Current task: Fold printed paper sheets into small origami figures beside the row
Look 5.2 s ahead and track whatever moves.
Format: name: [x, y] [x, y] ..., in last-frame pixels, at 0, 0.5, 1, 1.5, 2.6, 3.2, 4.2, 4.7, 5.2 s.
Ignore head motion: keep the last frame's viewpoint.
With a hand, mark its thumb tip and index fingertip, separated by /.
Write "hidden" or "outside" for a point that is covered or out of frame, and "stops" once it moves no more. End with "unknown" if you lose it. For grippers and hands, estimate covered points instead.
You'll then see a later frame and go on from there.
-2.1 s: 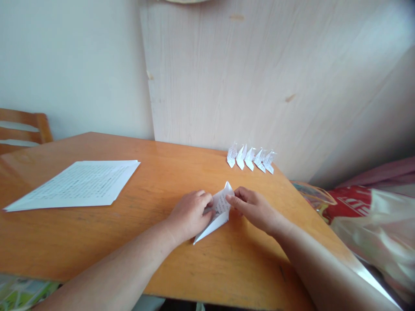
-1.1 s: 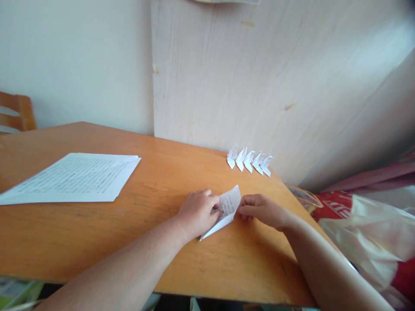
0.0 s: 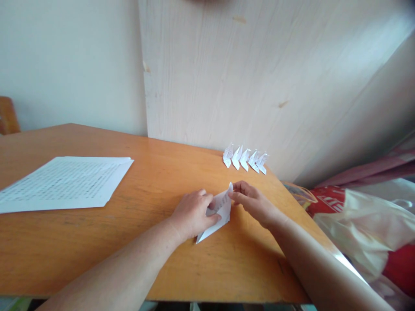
partly folded printed origami paper: [219, 213] [219, 213] [218, 213] [218, 213] [218, 214] [215, 214] [219, 221] stops
left hand: [217, 217]/[212, 211] [218, 219]/[212, 212] [218, 220]/[213, 210] [219, 219]/[223, 203] [217, 217]/[215, 211] [209, 213]/[214, 209] [208, 212]/[219, 212] [210, 215]/[223, 215] [213, 217]/[223, 216]
right hand: [230, 194]/[230, 194] [230, 192]/[230, 191] [232, 189]/[232, 190] [233, 185]/[233, 191] [223, 196]/[219, 194] [225, 208]/[224, 207] [231, 216]/[228, 218] [230, 209]/[228, 210] [229, 214]/[225, 214]

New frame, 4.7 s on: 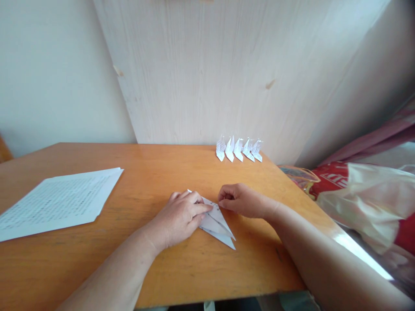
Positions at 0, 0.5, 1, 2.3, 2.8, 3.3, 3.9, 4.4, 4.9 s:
left hand: [203, 214]/[216, 211] [206, 216]/[217, 212] [205, 217]/[217, 214] [203, 219]/[206, 217] [207, 223]/[207, 216] [210, 233]/[207, 215] [216, 239]/[208, 217] [217, 244]/[208, 218] [221, 244]/[209, 217]
right hand: [224, 204]/[221, 206] [223, 209]/[219, 210] [221, 211]/[219, 212] [220, 212]/[214, 209] [222, 221]/[215, 216] [221, 223]/[215, 218] [223, 228]/[222, 228] [226, 232]/[226, 235] [225, 248]/[222, 251]

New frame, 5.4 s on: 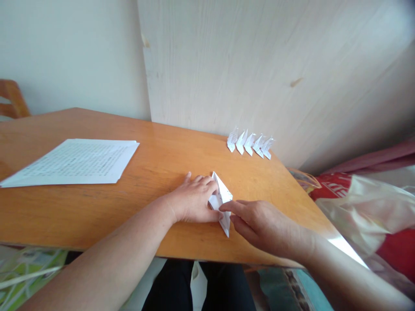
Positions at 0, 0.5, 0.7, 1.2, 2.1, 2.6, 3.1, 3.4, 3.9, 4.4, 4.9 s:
left hand: [228, 218]/[219, 196] [223, 212]/[218, 199] [221, 213]/[218, 197] [226, 218]/[219, 195] [227, 225]/[220, 193] [227, 230]/[221, 192] [228, 231]/[221, 193] [230, 232]/[219, 194] [230, 236]/[218, 195] [221, 194]/[217, 196] [219, 197]/[226, 195]
right hand: [234, 219]/[227, 221] [233, 222]/[239, 225] [236, 229]/[243, 233] [240, 241]/[238, 240] [239, 245]/[236, 242] [241, 241]/[236, 241] [240, 242]/[228, 233] [240, 247]/[226, 236] [237, 255]/[225, 237] [232, 259]/[227, 239] [232, 259]/[228, 239]

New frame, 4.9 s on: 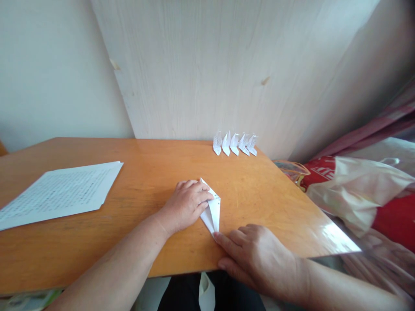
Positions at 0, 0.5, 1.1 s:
left hand: [207, 204]/[214, 200] [211, 205]/[212, 203] [216, 211]/[212, 204]

